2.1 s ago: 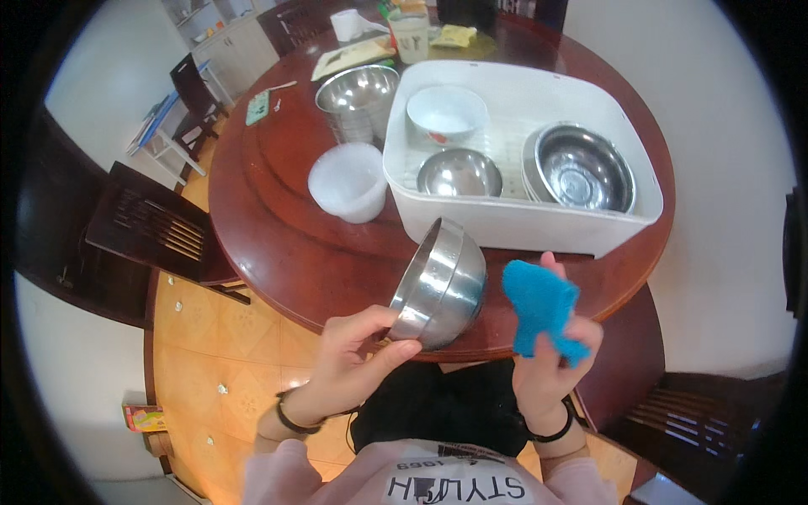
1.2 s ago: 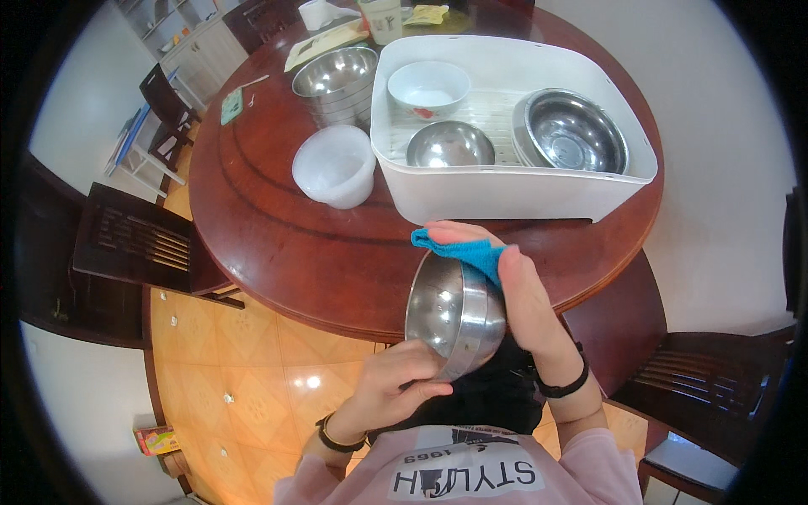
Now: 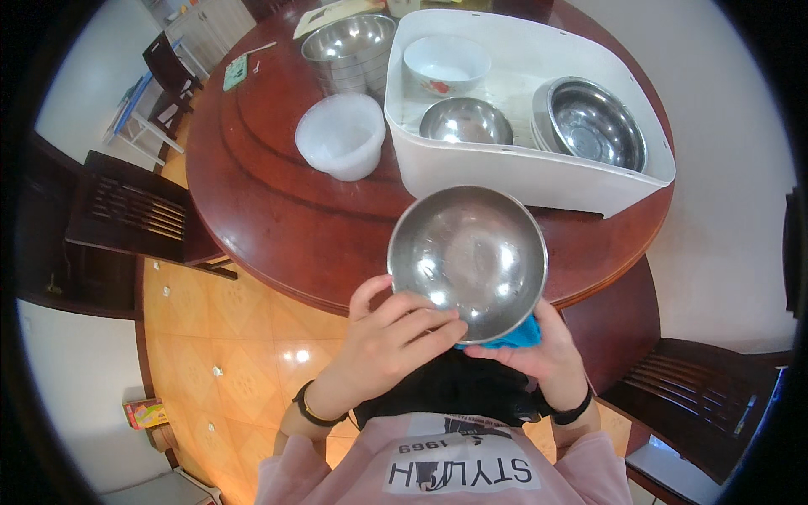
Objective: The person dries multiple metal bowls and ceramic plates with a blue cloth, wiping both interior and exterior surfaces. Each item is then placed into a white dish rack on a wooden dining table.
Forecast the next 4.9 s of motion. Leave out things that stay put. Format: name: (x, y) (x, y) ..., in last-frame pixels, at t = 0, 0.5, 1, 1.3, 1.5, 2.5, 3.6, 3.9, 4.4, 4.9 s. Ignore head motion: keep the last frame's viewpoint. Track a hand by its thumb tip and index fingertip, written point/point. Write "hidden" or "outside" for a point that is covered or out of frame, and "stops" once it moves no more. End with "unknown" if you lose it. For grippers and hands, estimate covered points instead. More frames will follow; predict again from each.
blue cloth: (515, 336) (465, 324) (451, 360) (439, 371) (455, 337) (445, 355) (433, 369) (449, 301) (437, 348) (457, 344)
steel bowl with a banded rim: (467, 264) (460, 255) (433, 282) (433, 312) (429, 319) (433, 314) (451, 322) (449, 317) (452, 322) (446, 307)
left hand: (439, 339)/(454, 326) (422, 332)/(439, 321) (427, 379)/(348, 246) (407, 365)/(368, 244) (394, 393)/(388, 241) (379, 358)/(389, 237) (377, 261)/(448, 279) (381, 274)/(437, 272) (379, 274)/(444, 278) (404, 319)/(417, 247)
right hand: (531, 280)/(482, 279) (477, 342)/(465, 293) (460, 370)/(443, 341) (447, 385)/(417, 367) (467, 356)/(440, 337) (460, 373)/(428, 355) (449, 371)/(434, 354) (474, 310)/(468, 290) (434, 338)/(424, 319) (467, 348)/(451, 320)

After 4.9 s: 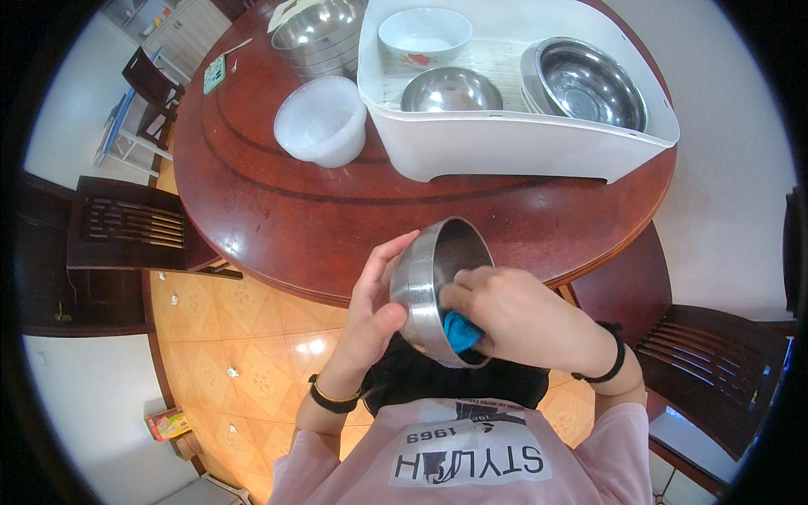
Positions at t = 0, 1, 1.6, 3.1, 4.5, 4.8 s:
blue cloth: (461, 330) (433, 369) (571, 286) (504, 238) stops
steel bowl with a banded rim: (444, 292) (420, 303) (455, 336) (312, 18) stops
white ceramic bowl with red flowers: (424, 37) (424, 37) (424, 37) (424, 37) (445, 26) (442, 1)
left hand: (398, 310)/(410, 230) (333, 265)/(398, 257) (337, 321)/(372, 285) (313, 44)/(313, 34) (425, 35)/(424, 37) outside
right hand: (472, 332)/(453, 304) (448, 385)/(417, 348) (556, 378)/(528, 316) (516, 210)/(491, 219) (512, 215)/(487, 222) (518, 212)/(492, 220)

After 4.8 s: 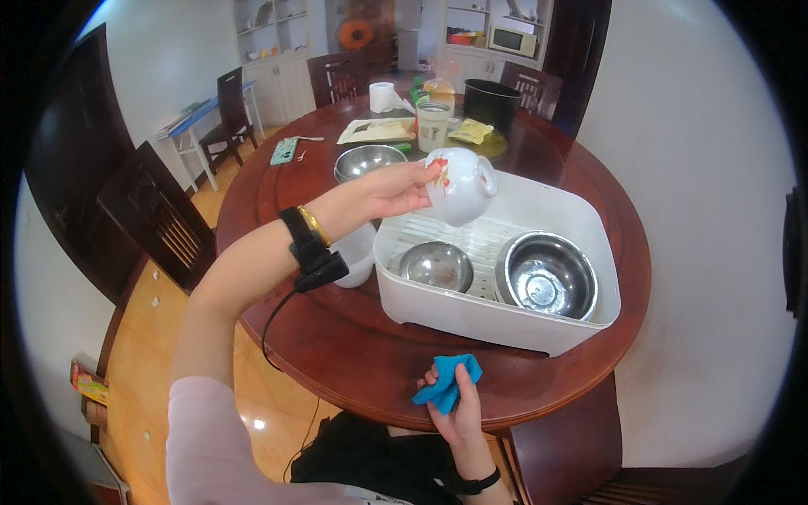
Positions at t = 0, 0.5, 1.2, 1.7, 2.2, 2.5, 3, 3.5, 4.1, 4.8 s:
blue cloth: (447, 381) (440, 370) (411, 403) (374, 410) (397, 345) (436, 356) (405, 388) (373, 407) (413, 346) (462, 404)
white ceramic bowl with red flowers: (460, 186) (392, 179) (377, 340) (401, 355) (380, 385) (365, 350) (363, 345) (365, 338) (397, 398) (397, 359)
left hand: (440, 164)/(451, 167) (344, 208)/(375, 182) (338, 386)/(351, 340) (357, 426)/(363, 393) (346, 421)/(356, 407) (314, 404)/(329, 348) (333, 400)/(337, 354) (329, 392)/(338, 345) (364, 432)/(371, 420) (323, 361)/(350, 322)
right hand: (462, 363)/(440, 364) (468, 359)/(441, 342) (396, 420)/(449, 368) (337, 415)/(317, 398) (403, 363)/(388, 319) (437, 377)/(433, 326) (387, 399)/(402, 356) (352, 409)/(350, 401) (414, 356)/(398, 323) (396, 419)/(409, 381)

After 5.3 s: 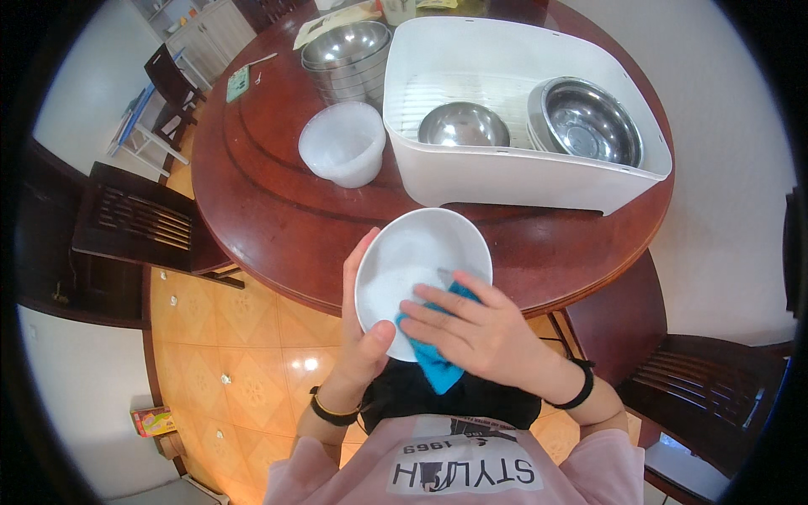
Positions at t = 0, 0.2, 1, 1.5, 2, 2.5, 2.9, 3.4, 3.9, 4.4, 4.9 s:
blue cloth: (438, 341) (461, 325) (459, 333) (448, 364) (458, 356) (542, 337) (549, 245) (512, 242) (508, 243) stops
white ceramic bowl with red flowers: (423, 280) (425, 295) (426, 309) (428, 286) (414, 341) (444, 328) (467, 271) (383, 129) (329, 14) (339, 41) (342, 41)
left hand: (387, 326)/(381, 255) (382, 328)/(378, 232) (363, 338)/(394, 256) (425, 367)/(377, 231) (355, 277)/(412, 288) (368, 284)/(408, 256) (395, 295)/(420, 262) (345, 210)/(341, 188) (337, 40)/(329, 36) (341, 64)/(332, 58) (438, 117)/(436, 90)
right hand: (440, 338)/(421, 321) (465, 316)/(446, 303) (461, 328)/(439, 315) (431, 361)/(401, 334) (460, 349)/(444, 336) (498, 398)/(472, 346) (553, 278)/(491, 236) (521, 229)/(494, 221) (510, 235)/(492, 222) (503, 241)/(483, 227) (507, 242)/(487, 229)

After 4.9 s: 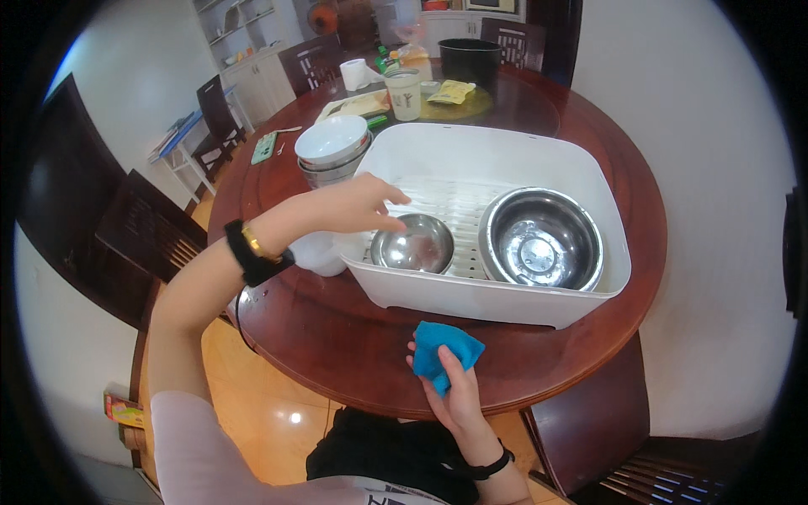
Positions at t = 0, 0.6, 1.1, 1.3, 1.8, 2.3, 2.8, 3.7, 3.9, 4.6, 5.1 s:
blue cloth: (444, 351) (449, 351) (450, 351) (452, 352) (358, 382) (351, 374) (386, 356) (351, 358) (334, 371) (332, 434) (420, 330)
small steel bowl: (412, 245) (419, 236) (317, 279) (318, 340) (376, 376) (375, 389) (372, 376) (367, 365) (361, 370) (351, 392) (344, 362)
left hand: (397, 226)/(404, 198) (399, 226)/(420, 199) (286, 301)/(299, 236) (284, 362)/(303, 306) (340, 395)/(357, 354) (340, 410)/(348, 349) (357, 409)/(342, 344) (331, 405)/(326, 338) (324, 405)/(329, 334) (315, 372)/(349, 345) (291, 364)/(327, 350)
right hand: (442, 347)/(431, 332) (447, 347)/(437, 328) (473, 350)/(448, 323) (472, 346)/(452, 322) (377, 402)/(352, 385) (354, 402)/(345, 390) (387, 390)/(386, 378) (354, 363)/(359, 344) (340, 389)/(330, 369) (342, 453)/(340, 437) (420, 340)/(420, 310)

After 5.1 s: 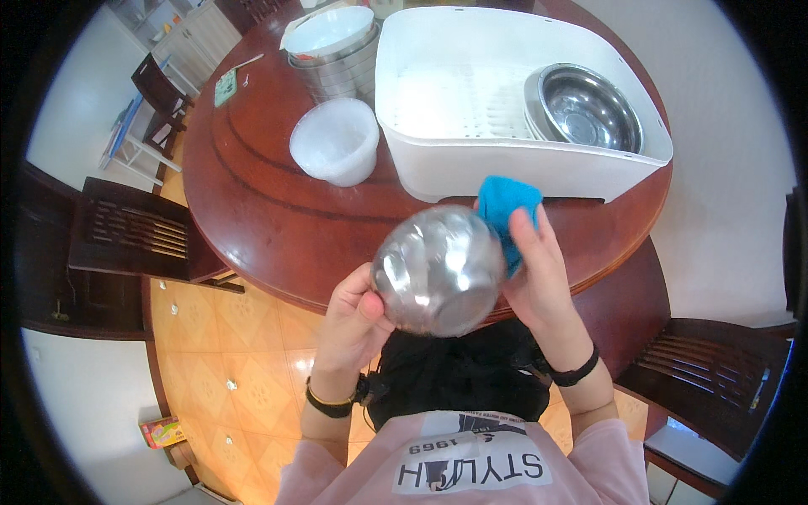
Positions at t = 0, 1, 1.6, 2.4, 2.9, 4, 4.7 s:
blue cloth: (508, 212) (451, 273) (477, 209) (505, 243) (500, 244) (496, 247) (503, 245)
small steel bowl: (437, 271) (455, 223) (490, 288) (335, 36) (335, 21) stops
wide steel basin: (588, 110) (588, 110) (588, 110) (588, 110) (588, 110) (581, 108) (534, 31)
left hand: (365, 298)/(398, 266) (428, 321)/(436, 294) (450, 352)/(458, 349) (295, 128)/(312, 108) (318, 45)/(322, 40) (547, 99)/(527, 96) (487, 42)/(482, 38)
right hand: (521, 221)/(494, 192) (419, 334)/(400, 303) (523, 188)/(461, 200) (537, 204)/(484, 214) (528, 214)/(480, 221) (526, 221)/(482, 226) (533, 217)/(486, 220)

